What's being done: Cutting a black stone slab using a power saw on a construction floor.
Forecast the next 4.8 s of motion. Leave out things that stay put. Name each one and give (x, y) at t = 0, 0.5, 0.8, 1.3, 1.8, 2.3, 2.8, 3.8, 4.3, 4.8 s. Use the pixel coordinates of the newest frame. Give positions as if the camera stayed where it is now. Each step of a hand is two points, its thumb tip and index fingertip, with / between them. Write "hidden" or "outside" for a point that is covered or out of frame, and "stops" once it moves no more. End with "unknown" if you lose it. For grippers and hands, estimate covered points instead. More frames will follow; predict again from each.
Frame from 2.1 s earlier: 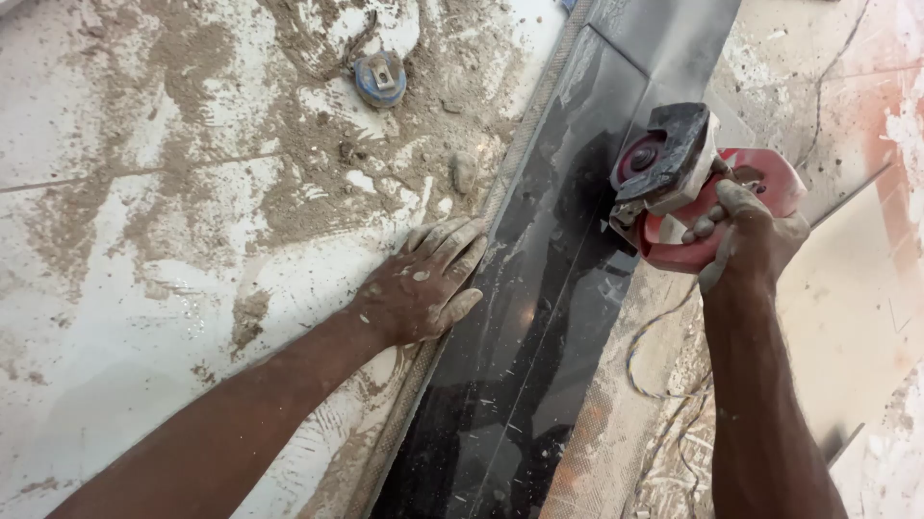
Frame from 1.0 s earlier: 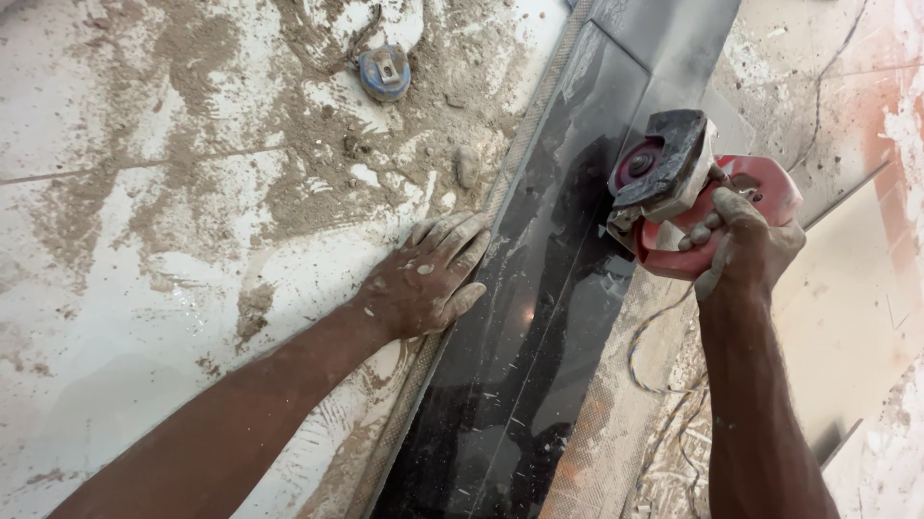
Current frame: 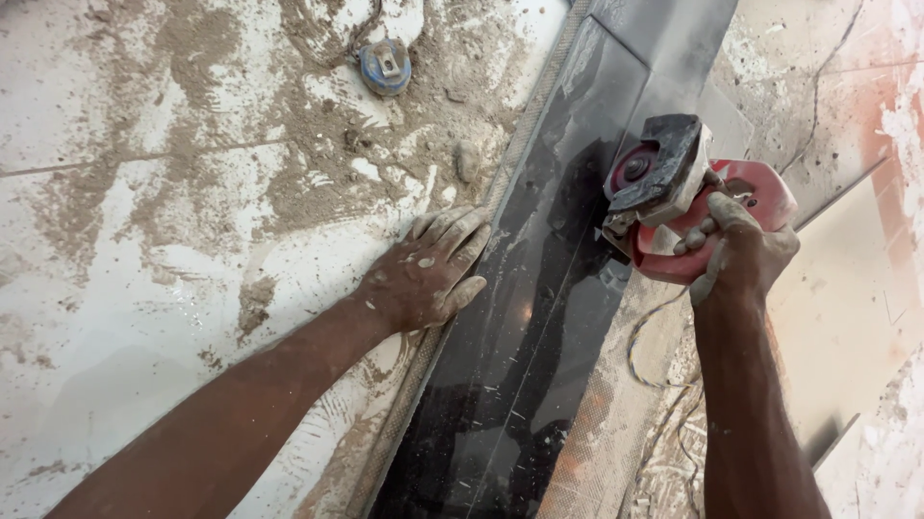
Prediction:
red handheld power saw: (696, 202) (694, 204) (693, 205) (688, 206) (687, 204) (679, 206) (678, 211) (670, 222) (668, 226) (665, 233)
left hand: (480, 289)/(485, 231) (472, 292)/(478, 238) (481, 284)/(485, 226) (464, 295)/(472, 241) (475, 279)/(481, 228) (469, 298)/(474, 247) stops
right hand: (720, 202)/(728, 190) (716, 201)/(719, 196) (718, 204)/(722, 195) (712, 205)/(716, 196) (710, 203)/(715, 197) (699, 202)/(707, 199) (699, 206)/(702, 200) (693, 221)/(695, 214) (688, 227)/(689, 218) (684, 232)/(690, 225)

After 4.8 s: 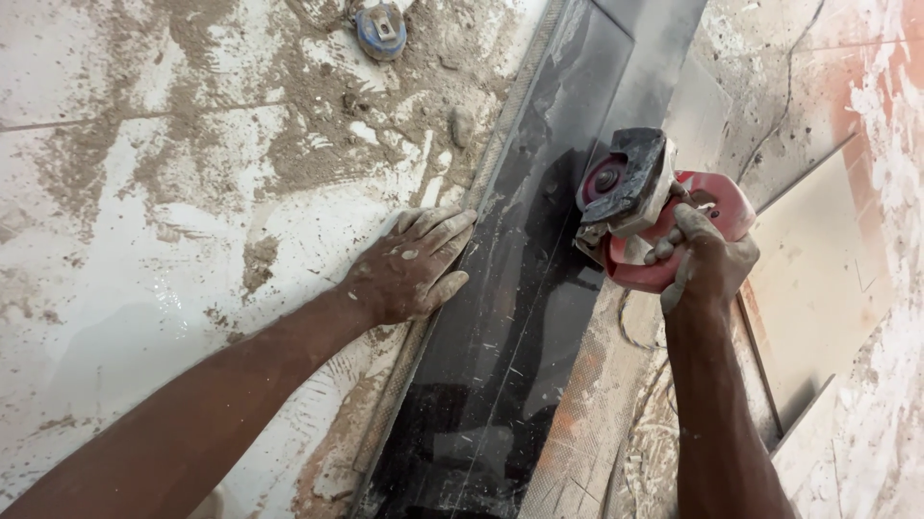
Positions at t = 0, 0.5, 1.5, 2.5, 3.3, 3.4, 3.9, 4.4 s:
red handheld power saw: (664, 211) (661, 217) (650, 234) (642, 248) (636, 260) (636, 262) (632, 268) (631, 273)
left hand: (463, 280)/(468, 227) (464, 279)/(469, 228) (462, 279)/(467, 227) (405, 389)/(424, 336) (435, 358)/(446, 303) stops
right hand: (684, 210)/(690, 202) (684, 218)/(688, 209) (673, 239)/(679, 227) (664, 249)/(667, 240) (660, 261)/(670, 249) (657, 262)/(665, 249) (656, 270)/(660, 261) (653, 276)/(663, 261)

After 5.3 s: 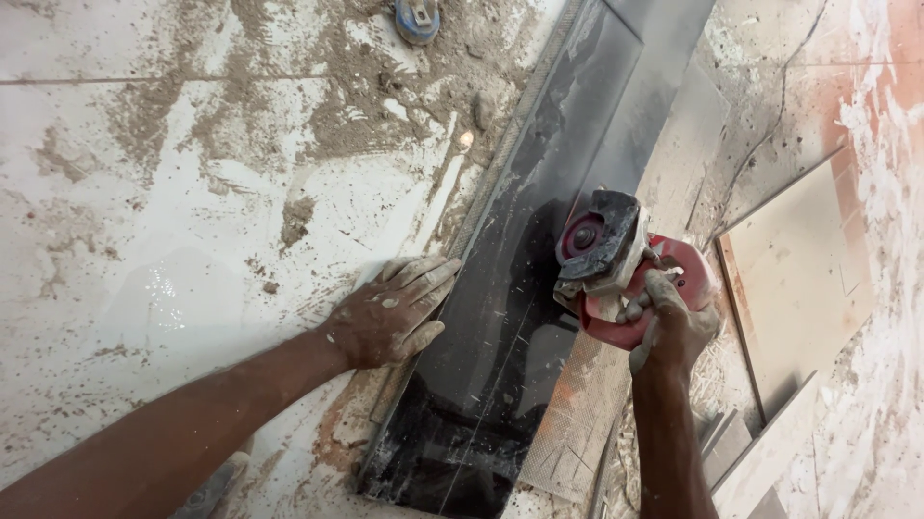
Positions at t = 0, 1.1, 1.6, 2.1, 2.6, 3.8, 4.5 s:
red handheld power saw: (632, 268) (628, 279) (626, 282) (623, 286) (621, 292) (613, 303) (614, 309)
right hand: (656, 274)/(659, 267) (649, 284)/(649, 279) (648, 289)/(653, 279) (644, 295)/(647, 283) (643, 303)/(653, 290) (635, 314)/(643, 300) (634, 319)/(647, 297)

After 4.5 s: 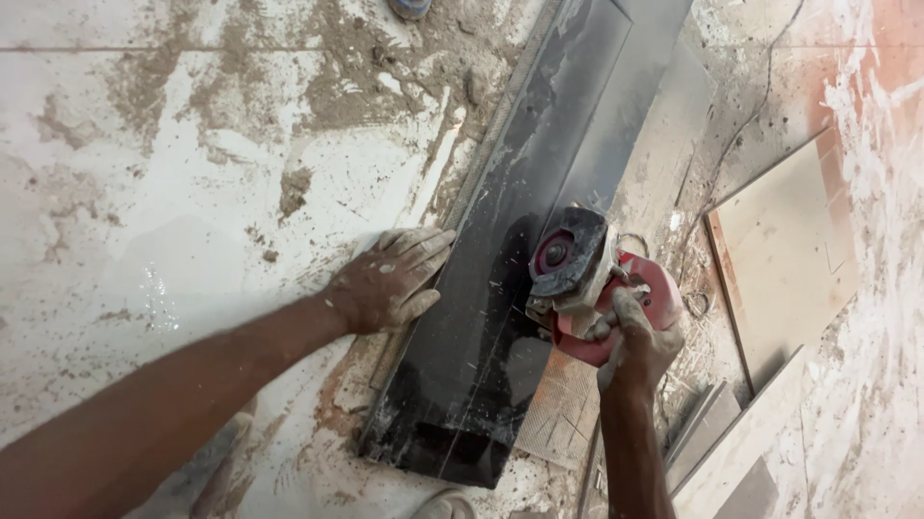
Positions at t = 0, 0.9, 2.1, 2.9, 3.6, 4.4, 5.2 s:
red handheld power saw: (603, 285) (609, 281) (610, 268) (601, 270) (587, 275) (580, 285) (579, 295)
left hand: (434, 302)/(433, 265) (339, 393)/(358, 343) unknown
right hand: (623, 295)/(635, 274) (634, 284)/(648, 264) (637, 271)/(648, 253) (623, 274)/(628, 266) (612, 280)/(624, 258) (605, 291)/(614, 273) (601, 303)/(617, 281)

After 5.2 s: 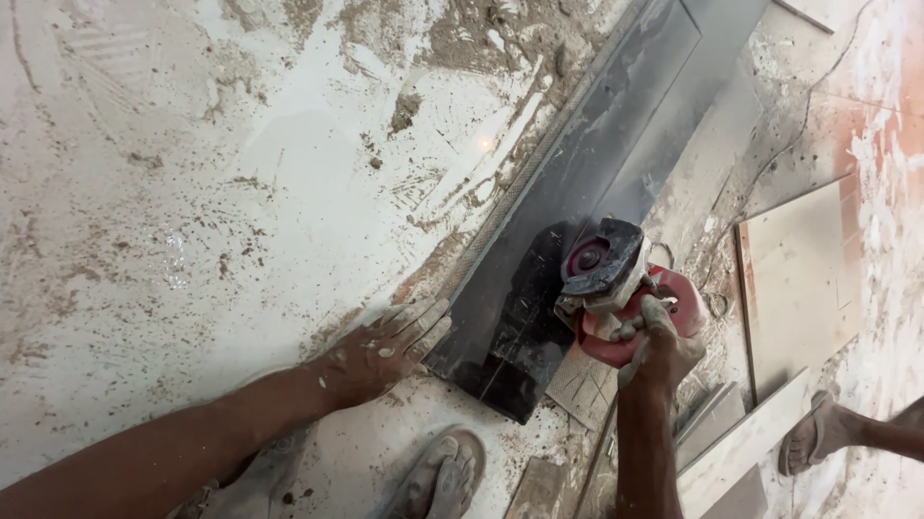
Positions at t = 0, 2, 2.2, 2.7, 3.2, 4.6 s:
red handheld power saw: (628, 293) (610, 299) (606, 301) (606, 316) (591, 332) (581, 343)
right hand: (651, 301)/(664, 286) (634, 311)/(644, 294) (632, 316)/(642, 299) (630, 331)/(641, 313) (610, 339)/(620, 330) (600, 357)/(618, 334)

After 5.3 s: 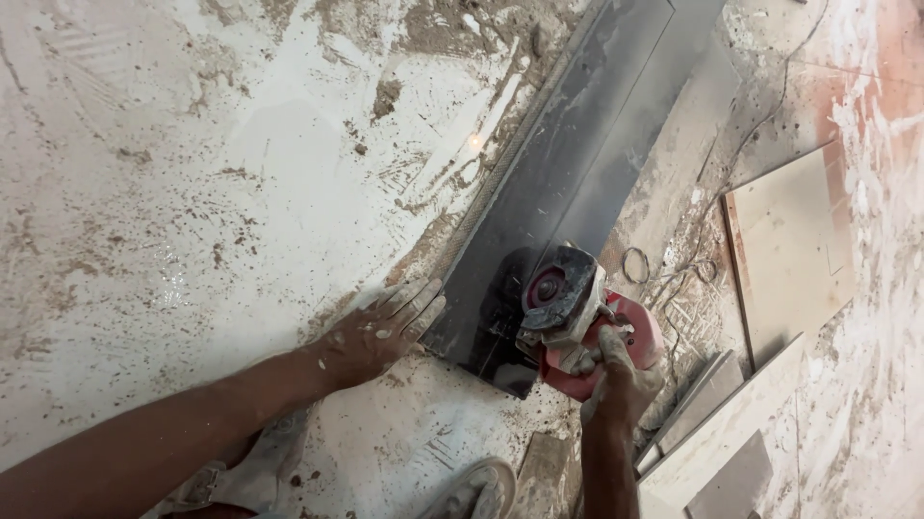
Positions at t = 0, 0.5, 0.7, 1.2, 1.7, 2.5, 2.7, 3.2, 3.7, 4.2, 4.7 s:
red handheld power saw: (588, 321) (588, 325) (587, 326) (582, 330) (577, 329) (571, 339) (570, 340) (570, 346) (569, 348) (565, 353) (564, 356)
left hand: (396, 345)/(427, 319) (401, 337)/(441, 302) (406, 337)/(442, 301) (400, 350)/(423, 324) (401, 326)/(421, 310) (396, 344)/(424, 322) (399, 339)/(425, 312) (400, 342)/(422, 312) (399, 340)/(425, 312) (399, 335)/(427, 312) (400, 332)/(429, 311)
right hand: (608, 334)/(627, 308) (607, 338)/(627, 313) (607, 339)/(626, 313) (601, 344)/(619, 316) (599, 342)/(617, 316) (593, 353)/(609, 326) (591, 353)/(604, 335) (592, 360)/(607, 332) (588, 366)/(601, 337) (585, 371)/(601, 344) (586, 375)/(602, 346)

